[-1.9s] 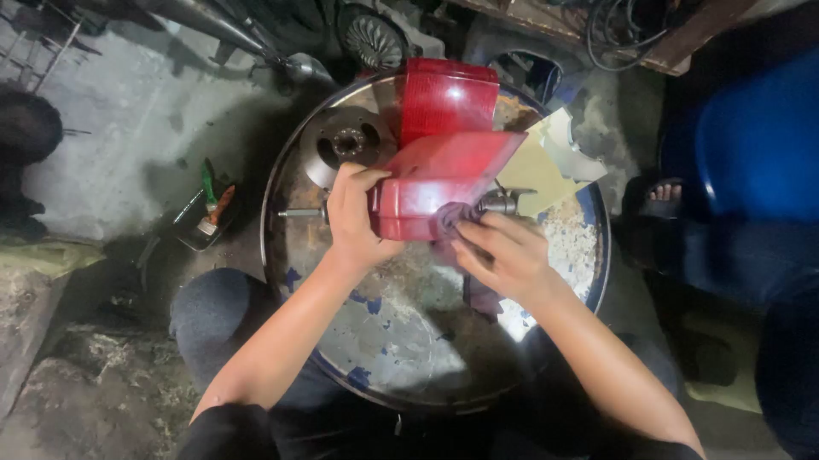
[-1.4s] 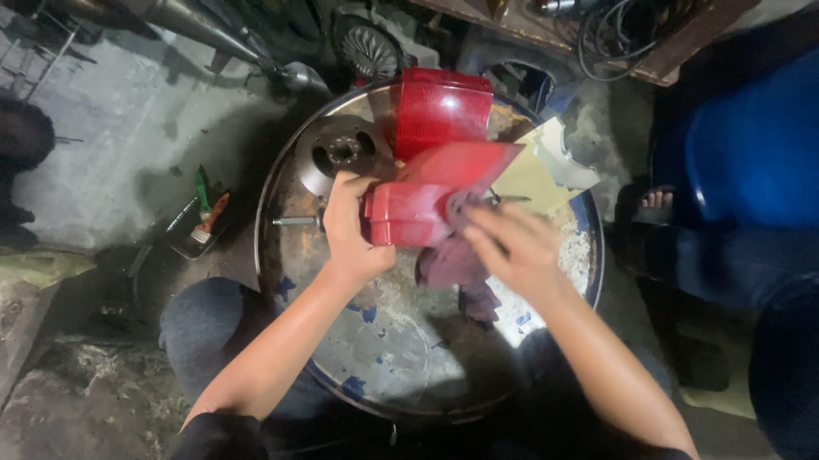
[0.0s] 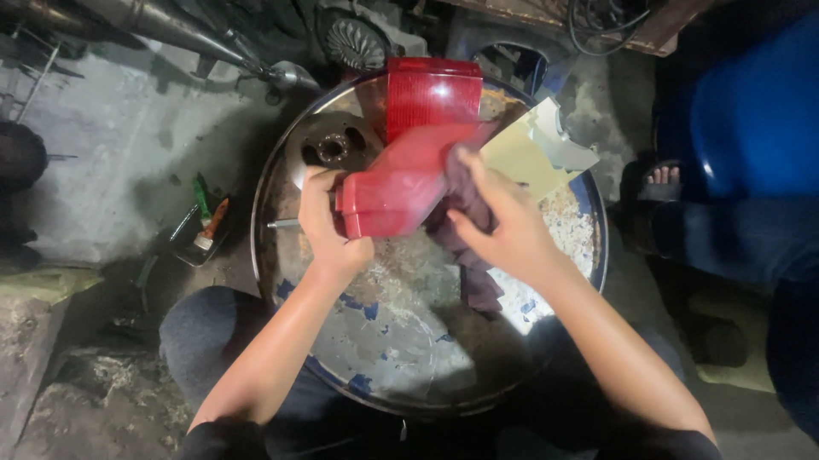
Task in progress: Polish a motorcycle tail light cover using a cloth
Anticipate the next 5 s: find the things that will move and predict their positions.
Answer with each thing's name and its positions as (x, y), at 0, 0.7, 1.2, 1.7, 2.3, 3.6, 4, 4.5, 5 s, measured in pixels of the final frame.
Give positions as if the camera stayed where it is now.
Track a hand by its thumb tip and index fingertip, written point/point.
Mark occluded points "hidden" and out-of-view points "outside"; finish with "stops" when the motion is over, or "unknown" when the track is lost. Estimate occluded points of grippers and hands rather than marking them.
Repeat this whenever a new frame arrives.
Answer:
red tail light cover: (407, 180) (406, 183) (405, 178) (405, 174) (401, 182) (402, 194) (409, 192) (411, 194) (425, 199)
dark purple cloth: (468, 236) (479, 236) (454, 255) (464, 257) (471, 237) (466, 263) (470, 253) (467, 273) (470, 294)
left hand: (367, 217)/(351, 182) (371, 217)/(349, 177) (363, 209)/(343, 177) (360, 197)/(350, 177) (356, 206)/(350, 184) (357, 219)/(343, 196) (365, 220)/(351, 197) (371, 232)/(356, 196) (382, 223)/(371, 202)
right hand: (450, 213)/(458, 157) (478, 210)/(473, 159) (445, 243)/(432, 206) (459, 223)/(448, 177) (449, 228)/(439, 194) (459, 204)/(461, 159) (465, 199)/(460, 151) (453, 219)/(447, 189) (439, 238)/(438, 211)

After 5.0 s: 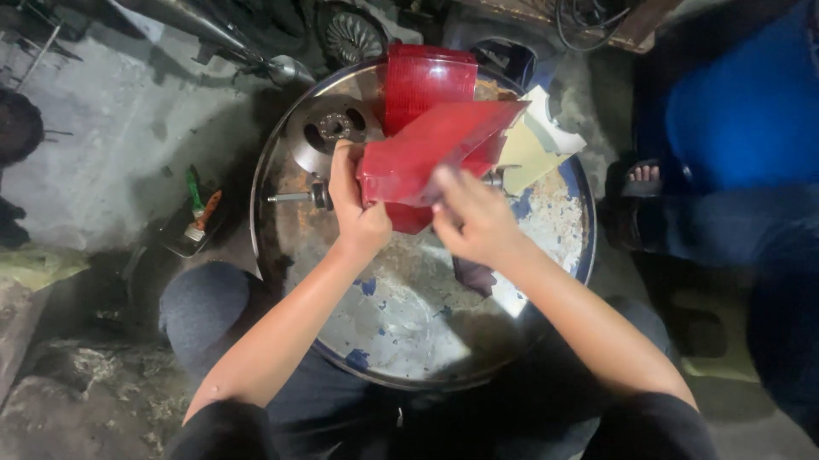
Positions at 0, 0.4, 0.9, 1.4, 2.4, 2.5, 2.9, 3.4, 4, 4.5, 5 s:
red tail light cover: (429, 157) (426, 164) (444, 162) (432, 158) (455, 167) (450, 164) (452, 167) (453, 170) (447, 176) stops
dark purple cloth: (468, 262) (470, 249) (437, 199) (468, 240) (469, 275) (470, 272) (473, 272) (473, 272) (475, 266) stops
left hand: (386, 180)/(377, 160) (386, 172)/(381, 161) (392, 179)/(389, 168) (392, 178)/(386, 160) (411, 181)/(399, 163) (403, 178)/(396, 163) (406, 178)/(400, 169) (406, 178)/(401, 175) (405, 177)/(398, 176) (403, 175)/(399, 177) (410, 183)/(391, 169)
right hand: (438, 210)/(438, 180) (469, 171)/(494, 117) (414, 219)/(458, 139) (469, 157)/(474, 140) (411, 204)/(421, 203) (410, 193)/(426, 185) (416, 190)/(420, 180) (414, 199)/(419, 188) (428, 174)/(439, 164) (429, 173)/(437, 167) (428, 178)/(434, 171)

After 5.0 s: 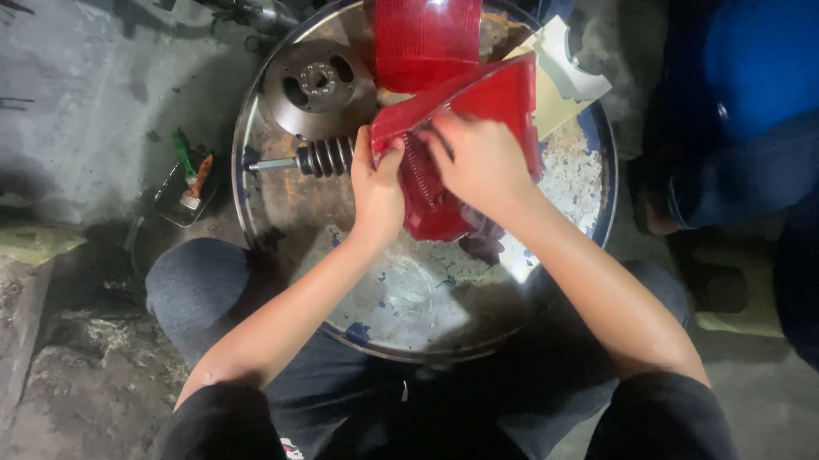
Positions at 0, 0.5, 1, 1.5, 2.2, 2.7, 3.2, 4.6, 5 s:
red tail light cover: (450, 138) (451, 137) (450, 139) (450, 140) (446, 144) (452, 133) (441, 128) (437, 115) (436, 111)
left hand: (406, 143)/(384, 127) (406, 156)/(396, 136) (399, 168)/(395, 143) (397, 170)/(399, 148) (405, 166)/(399, 145) (397, 165)/(395, 144) (388, 154)/(385, 125) (380, 166)/(376, 125) (374, 160)/(371, 119)
right hand: (425, 137)/(432, 128) (421, 156)/(427, 151) (419, 138)/(429, 132) (416, 142)/(431, 146) (434, 118)/(444, 119) (404, 153)/(417, 148) (453, 121)/(468, 121) (422, 171)/(430, 152) (419, 165)/(415, 143)

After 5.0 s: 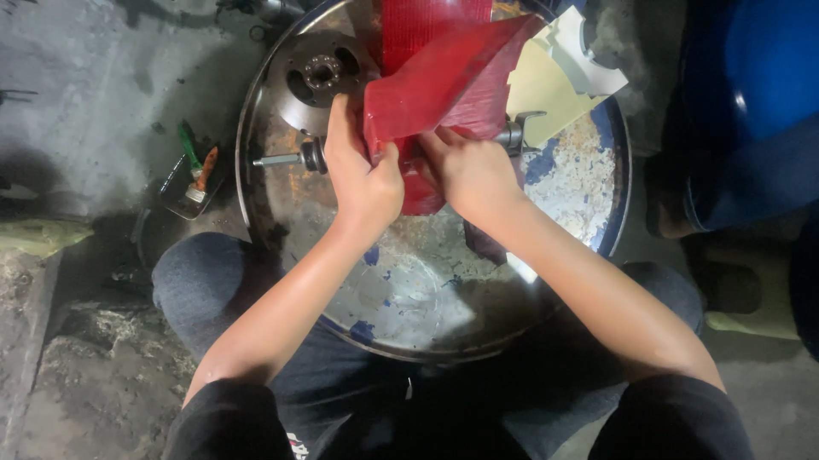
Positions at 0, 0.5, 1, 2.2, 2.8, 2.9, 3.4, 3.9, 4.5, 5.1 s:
red tail light cover: (443, 107) (441, 113) (439, 107) (437, 97) (439, 100) (437, 99) (440, 98) (444, 101) (455, 121) (452, 120)
dark purple cloth: (484, 241) (484, 226) (486, 236) (484, 218) (481, 221) (480, 232) (483, 238) (482, 230) (488, 242) (498, 246)
left hand: (378, 157)/(375, 115) (374, 151)/(375, 110) (385, 149)/(374, 110) (377, 132)/(377, 109) (386, 130)/(382, 111) (388, 138)/(383, 113) (381, 148)/(376, 106) (377, 145)/(376, 114) (379, 146)/(381, 133) (363, 137)/(375, 112)
right hand: (425, 162)/(421, 139) (444, 170)/(445, 158) (417, 167)/(425, 148) (445, 132)/(453, 122) (436, 139)/(458, 146) (428, 160)/(450, 168) (427, 157)/(443, 155) (429, 166)/(443, 152) (446, 169)/(446, 164) (464, 162)/(457, 151)

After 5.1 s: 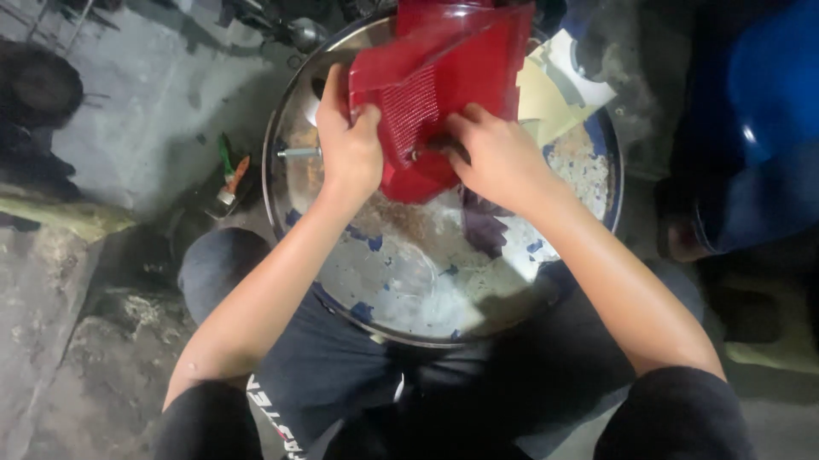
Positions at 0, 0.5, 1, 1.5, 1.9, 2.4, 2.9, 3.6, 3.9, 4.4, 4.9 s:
red tail light cover: (438, 100) (453, 91) (442, 100) (451, 89) (435, 74) (410, 111) (403, 122) (404, 120) (417, 126) (445, 146) (452, 151)
dark purple cloth: (482, 225) (474, 216) (474, 213) (475, 213) (476, 187) (475, 196) (509, 159) (506, 153) (521, 155) (521, 164) (478, 176)
left hand: (364, 111)/(374, 89) (392, 94)/(392, 84) (386, 111)/(392, 84) (392, 108)/(399, 74) (386, 84)/(369, 46) (374, 67)/(375, 44) (378, 61)/(388, 50) (384, 72)/(392, 50) (391, 74)/(402, 55) (413, 105)/(419, 94) (417, 105)/(421, 90)
right hand: (454, 148)/(449, 139) (444, 154)/(443, 145) (432, 135)/(443, 122) (433, 160)/(432, 148) (475, 67)/(489, 55) (449, 150)/(459, 145) (429, 194)/(435, 186) (422, 194)/(434, 195) (448, 175)/(449, 168) (455, 200)/(445, 187) (483, 193)/(491, 187)

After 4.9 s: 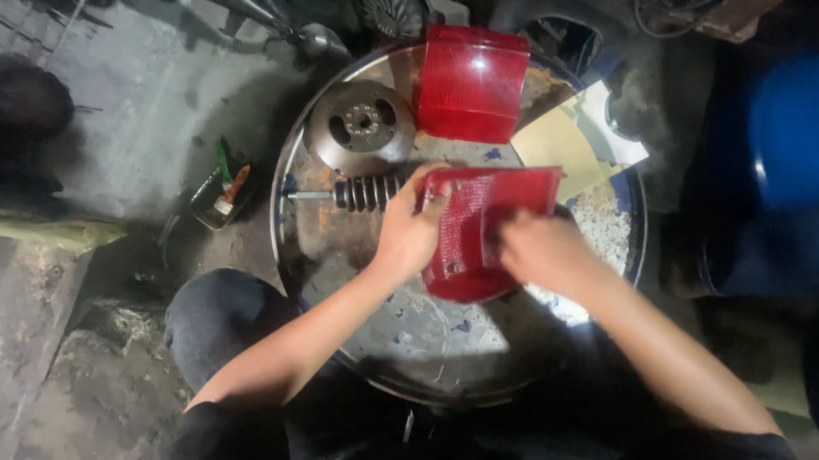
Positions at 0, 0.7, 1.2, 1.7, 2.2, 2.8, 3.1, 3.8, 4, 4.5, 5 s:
red tail light cover: (484, 230) (505, 261) (509, 266) (488, 259) (476, 229) (464, 205) (470, 213) (469, 226) (472, 235) (468, 224) (466, 205)
dark purple cloth: (502, 235) (578, 249) (542, 245) (529, 232) (554, 235) (510, 264) (508, 259) (552, 236) (508, 282) (547, 241) (514, 262)
left hand: (449, 179)/(453, 159) (477, 215)/(483, 196) (476, 223)/(489, 197) (458, 219)/(475, 191) (433, 183)/(447, 154) (419, 172)/(431, 134) (431, 180)/(446, 142) (438, 183)/(446, 162) (449, 193)/(458, 167) (432, 187)/(446, 155) (417, 179)/(426, 136)
right hand: (506, 256)/(514, 246) (523, 290)/(522, 287) (544, 259)/(552, 248) (528, 252)/(538, 235) (493, 264)/(497, 261) (518, 196)/(522, 186) (500, 208)/(505, 203) (477, 242)/(476, 234) (492, 231)/(493, 211) (465, 242)/(468, 236) (507, 190)/(508, 174)

